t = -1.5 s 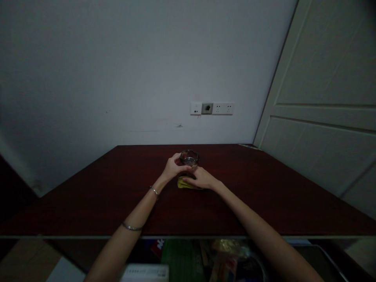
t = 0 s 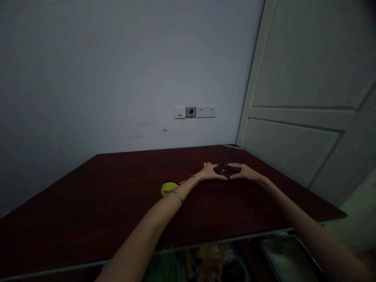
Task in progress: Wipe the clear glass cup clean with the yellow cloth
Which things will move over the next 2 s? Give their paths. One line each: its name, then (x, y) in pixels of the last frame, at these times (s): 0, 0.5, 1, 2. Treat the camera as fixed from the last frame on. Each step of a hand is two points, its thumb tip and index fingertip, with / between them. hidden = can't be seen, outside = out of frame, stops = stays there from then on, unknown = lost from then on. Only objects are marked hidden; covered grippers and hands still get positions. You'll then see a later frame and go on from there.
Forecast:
right hand: (230, 178)/(225, 166) (229, 179)/(223, 168) (228, 180)/(222, 167) (189, 184)/(184, 177)

